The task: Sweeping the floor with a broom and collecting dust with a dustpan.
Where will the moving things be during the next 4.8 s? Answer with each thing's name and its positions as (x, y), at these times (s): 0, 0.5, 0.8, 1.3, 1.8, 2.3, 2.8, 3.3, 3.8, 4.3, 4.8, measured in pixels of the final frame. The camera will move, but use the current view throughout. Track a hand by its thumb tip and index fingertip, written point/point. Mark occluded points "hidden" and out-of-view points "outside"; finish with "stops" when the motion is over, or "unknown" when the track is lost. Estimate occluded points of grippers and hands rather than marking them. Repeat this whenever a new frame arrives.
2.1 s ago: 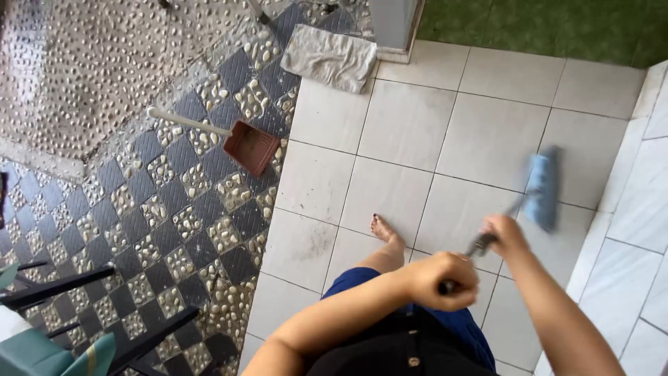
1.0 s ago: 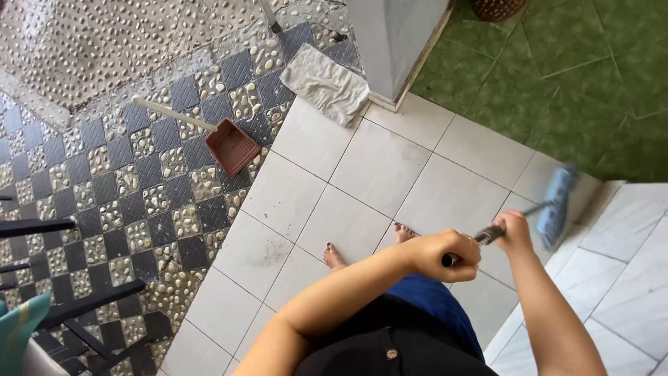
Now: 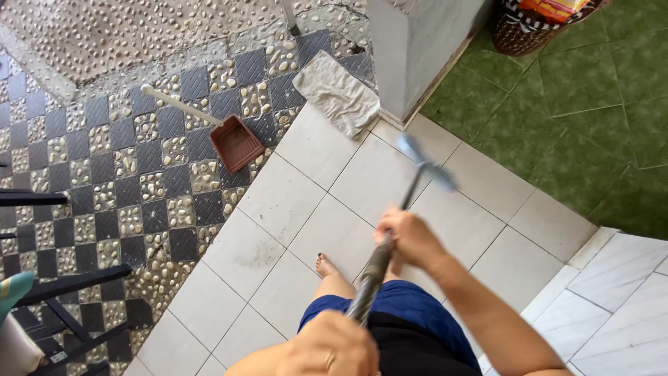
blue broom with metal handle: (426, 164) (494, 54) (475, 75) (349, 175) (447, 90) (353, 174) (171, 262) (93, 374) (188, 273) (210, 203) (261, 159)
right hand: (375, 233)/(382, 234) (469, 138)/(467, 121) (448, 147)/(443, 144) (340, 258)/(351, 253) (427, 163)/(436, 158) (377, 211)/(385, 212) (244, 281)/(245, 285) (197, 360)/(201, 358) (244, 259)/(249, 260) (279, 263)/(289, 255) (267, 221)/(278, 217)

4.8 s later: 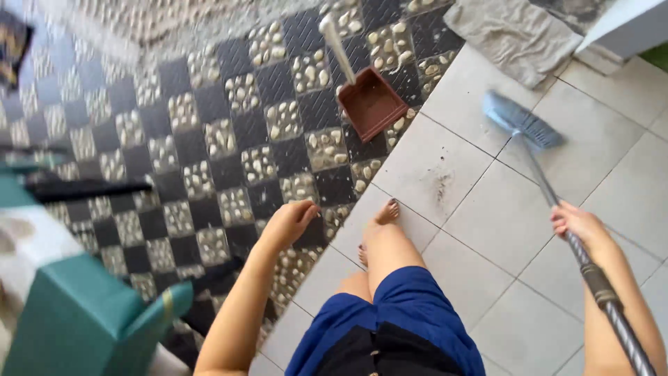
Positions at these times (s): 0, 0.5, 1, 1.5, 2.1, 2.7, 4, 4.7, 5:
blue broom with metal handle: (520, 123) (483, 129) (472, 87) (511, 156) (481, 191) (427, 79) (465, 196) (427, 85) (502, 128)
brown dustpan with white handle: (371, 102) (371, 102) (376, 107) (386, 129) (393, 124) (387, 120) (380, 111) (380, 105) (377, 100)
left hand: (313, 206)/(314, 206) (324, 91)/(319, 87) (343, 54)/(343, 34) (356, 75)/(358, 68) (381, 107)/(386, 96) (382, 111)/(384, 98) (360, 68)/(361, 58) (368, 82)/(373, 68) (351, 58)/(355, 46)
right hand: (554, 207)/(551, 201) (513, 271)/(516, 258) (445, 199)/(457, 187) (438, 274)/(456, 278) (434, 275)/(428, 279) (387, 231)/(373, 231) (398, 302)/(392, 303) (363, 228)/(352, 229) (442, 251)/(433, 252)

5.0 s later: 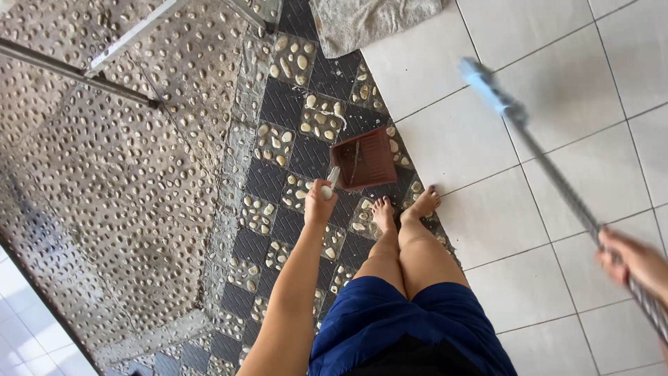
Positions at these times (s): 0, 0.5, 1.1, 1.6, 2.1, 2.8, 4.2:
blue broom with metal handle: (494, 92) (379, 144) (440, 24) (229, 105) (275, 34) (158, 126) (304, 31)
brown dustpan with white handle: (362, 160) (346, 165) (282, 137) (229, 131) (217, 140) (212, 151) (224, 97)
left hand: (337, 194)/(329, 185) (339, 184)/(328, 178) (246, 172)/(237, 169) (220, 146)/(209, 145) (199, 173)/(190, 173) (202, 173)/(193, 178) (177, 122)/(174, 117)
right hand: (599, 237)/(589, 241) (491, 226)/(497, 235) (519, 110)/(525, 128) (333, 168)/(335, 177) (362, 114)/(374, 108) (270, 169)/(277, 170) (393, 194)/(388, 191)

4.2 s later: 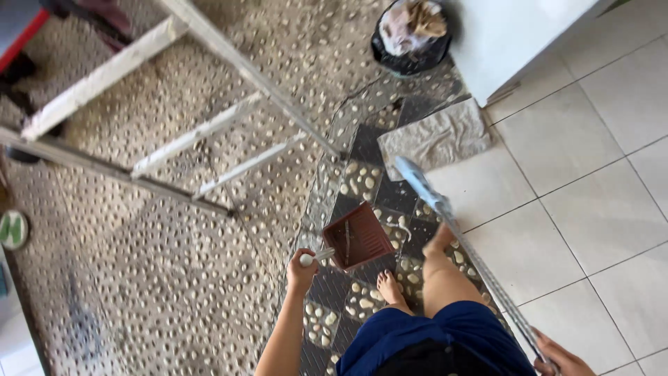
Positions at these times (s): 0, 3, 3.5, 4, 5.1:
blue broom with metal handle: (422, 185) hidden hidden outside outside
brown dustpan with white handle: (356, 237) outside outside outside outside
left hand: (315, 259)/(313, 254) outside outside outside outside

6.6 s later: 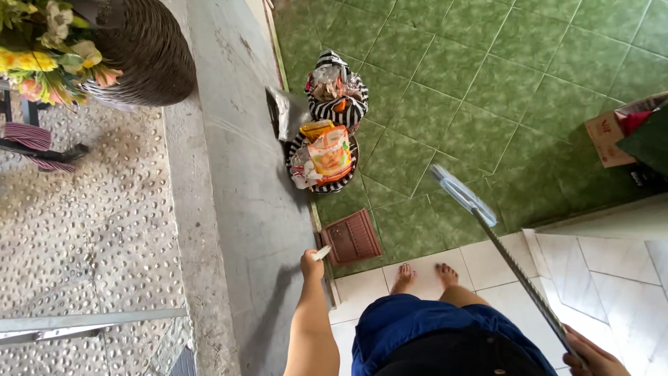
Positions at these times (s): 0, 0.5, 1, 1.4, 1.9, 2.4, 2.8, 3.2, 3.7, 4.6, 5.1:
blue broom with metal handle: (463, 195) (501, 132) (539, 66) outside outside outside outside (376, 17) (377, 80) (360, 117) (390, 144)
brown dustpan with white handle: (350, 238) (362, 233) (412, 171) (418, 97) (417, 39) (421, 18) (412, 62) (397, 102) (389, 131) (401, 163) (409, 170)
left hand: (320, 257)/(315, 250) (335, 241)/(326, 234) (380, 188)/(369, 185) (394, 129)/(386, 131) (421, 72)/(413, 78) (437, 49)/(429, 56) (431, 93)/(422, 99) (419, 128)/(410, 131) (401, 147)/(393, 151) (428, 172)/(424, 179) (429, 182)/(423, 189)

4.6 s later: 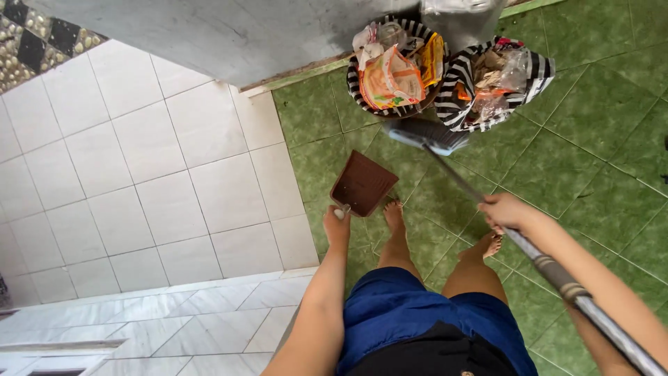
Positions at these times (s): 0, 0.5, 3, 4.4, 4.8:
blue broom with metal handle: (426, 138) (371, 176) (281, 179) outside outside
brown dustpan with white handle: (362, 184) (354, 193) (122, 214) outside outside
left hand: (348, 212)/(340, 207) (337, 212)/(331, 205) (138, 303)/(137, 307) outside outside
right hand: (479, 207)/(479, 211) (476, 273)/(471, 254) (375, 196)/(373, 186) (43, 33)/(46, 41) (66, 9)/(62, 14)

